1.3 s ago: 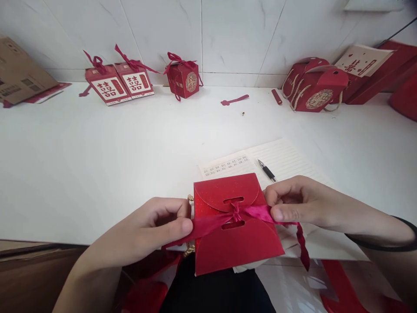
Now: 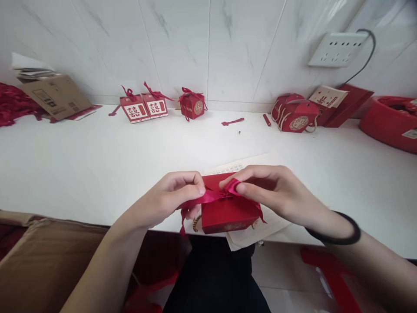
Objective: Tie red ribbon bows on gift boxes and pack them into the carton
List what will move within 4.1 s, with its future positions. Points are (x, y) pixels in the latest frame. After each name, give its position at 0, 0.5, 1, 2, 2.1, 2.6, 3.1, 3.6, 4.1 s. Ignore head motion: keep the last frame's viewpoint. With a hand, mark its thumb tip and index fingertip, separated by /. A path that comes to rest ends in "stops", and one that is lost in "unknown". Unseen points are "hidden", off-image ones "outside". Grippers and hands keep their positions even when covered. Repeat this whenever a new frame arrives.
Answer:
red gift box with gold rope handles: (228, 204) (226, 215) (227, 216) (229, 215) stops
left hand: (207, 189)/(196, 202) (223, 186)/(213, 194) (235, 185)/(226, 188) (229, 193)/(230, 197) (228, 192)/(232, 198) (227, 185)/(233, 201) (225, 184)/(233, 200) (214, 187)/(218, 200) (210, 207)/(214, 209)
right hand: (233, 186)/(229, 192) (227, 187)/(219, 187) (227, 190)/(223, 195) (232, 186)/(234, 186) (231, 188)/(233, 188) (232, 188)/(229, 186) (243, 201)/(234, 203) (265, 199)/(255, 202) (258, 198)/(263, 215)

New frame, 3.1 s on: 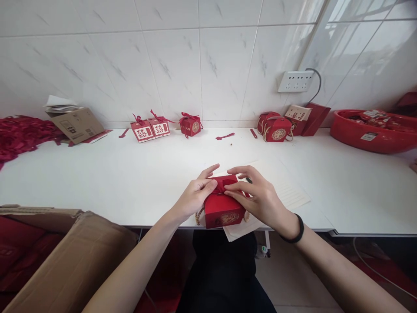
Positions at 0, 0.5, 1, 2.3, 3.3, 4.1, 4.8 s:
red gift box with gold rope handles: (223, 203) (224, 202) (224, 202) (222, 199) (224, 197) (187, 204) (193, 211)
left hand: (218, 179)/(226, 192) (210, 181)/(214, 193) (209, 196)/(212, 198) (206, 192)/(201, 205) (201, 192)/(196, 206) (176, 181)/(178, 176) (192, 196)/(192, 196)
right hand: (231, 188)/(225, 191) (246, 186)/(240, 189) (240, 185)/(247, 199) (234, 188)/(246, 201) (243, 188)/(254, 202) (205, 218)/(217, 225) (187, 236)/(180, 251)

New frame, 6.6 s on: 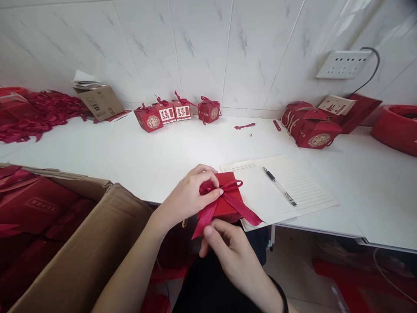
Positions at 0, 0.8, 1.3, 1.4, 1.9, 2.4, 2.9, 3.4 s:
left hand: (220, 189)/(216, 192) (221, 189)/(217, 193) (221, 188)/(219, 193) (222, 188)/(219, 192) (215, 179)/(213, 171) (204, 181)/(200, 191) (200, 184)/(197, 188) (199, 183)/(200, 185)
right hand: (202, 228)/(200, 250) (202, 230)/(208, 259) (200, 244)/(214, 273) (211, 245)/(233, 275) (228, 170)/(248, 188) (238, 177)/(245, 196) (243, 178)/(249, 198) (241, 181)/(246, 200)

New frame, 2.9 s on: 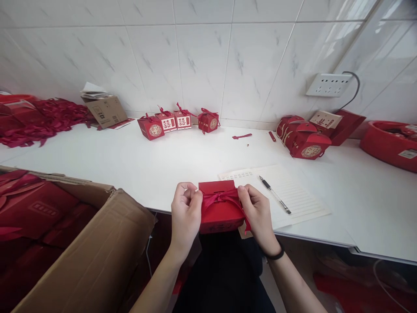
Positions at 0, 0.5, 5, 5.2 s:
red gift box with gold rope handles: (220, 207) (218, 206) outside outside
left hand: (200, 191)/(196, 194) (198, 190)/(199, 192) outside unknown

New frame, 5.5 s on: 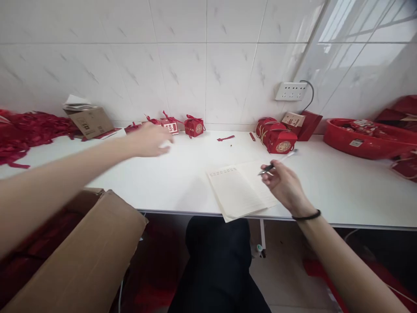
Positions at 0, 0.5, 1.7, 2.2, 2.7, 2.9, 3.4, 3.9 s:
clear pen with black grip: (278, 163) (257, 153) (233, 166) (230, 166) (230, 167) (231, 166) (231, 166) (239, 159)
right hand: (273, 161)/(273, 165) (241, 154)/(247, 160) (214, 167)/(223, 172) (214, 171)/(222, 174) (215, 173)/(222, 175) (216, 173)/(223, 175) (217, 172)/(224, 174) (221, 159)/(228, 165)

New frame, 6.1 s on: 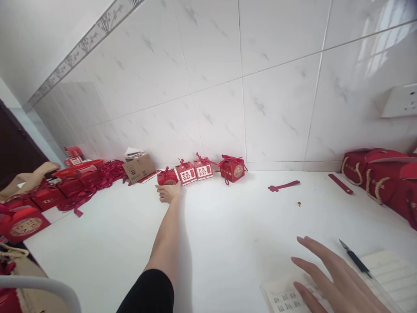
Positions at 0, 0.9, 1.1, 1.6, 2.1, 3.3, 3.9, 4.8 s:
tapered red gift box with round emblem and bow: (167, 178) (317, 240) (322, 259) (314, 261) (322, 285) (285, 260) (285, 263) (286, 263)
left hand: (180, 180)/(158, 183) (304, 263)/(269, 205) (297, 279)/(270, 205) (305, 271)/(266, 201) (301, 279)/(280, 211) (280, 236)/(279, 241) stops
right hand: (302, 287)/(292, 261) (396, 249)/(347, 216) (349, 256)/(321, 230) (328, 253)/(316, 237) (358, 260)/(354, 262) (320, 272)/(325, 285) (321, 278)/(327, 290) (329, 306)/outside

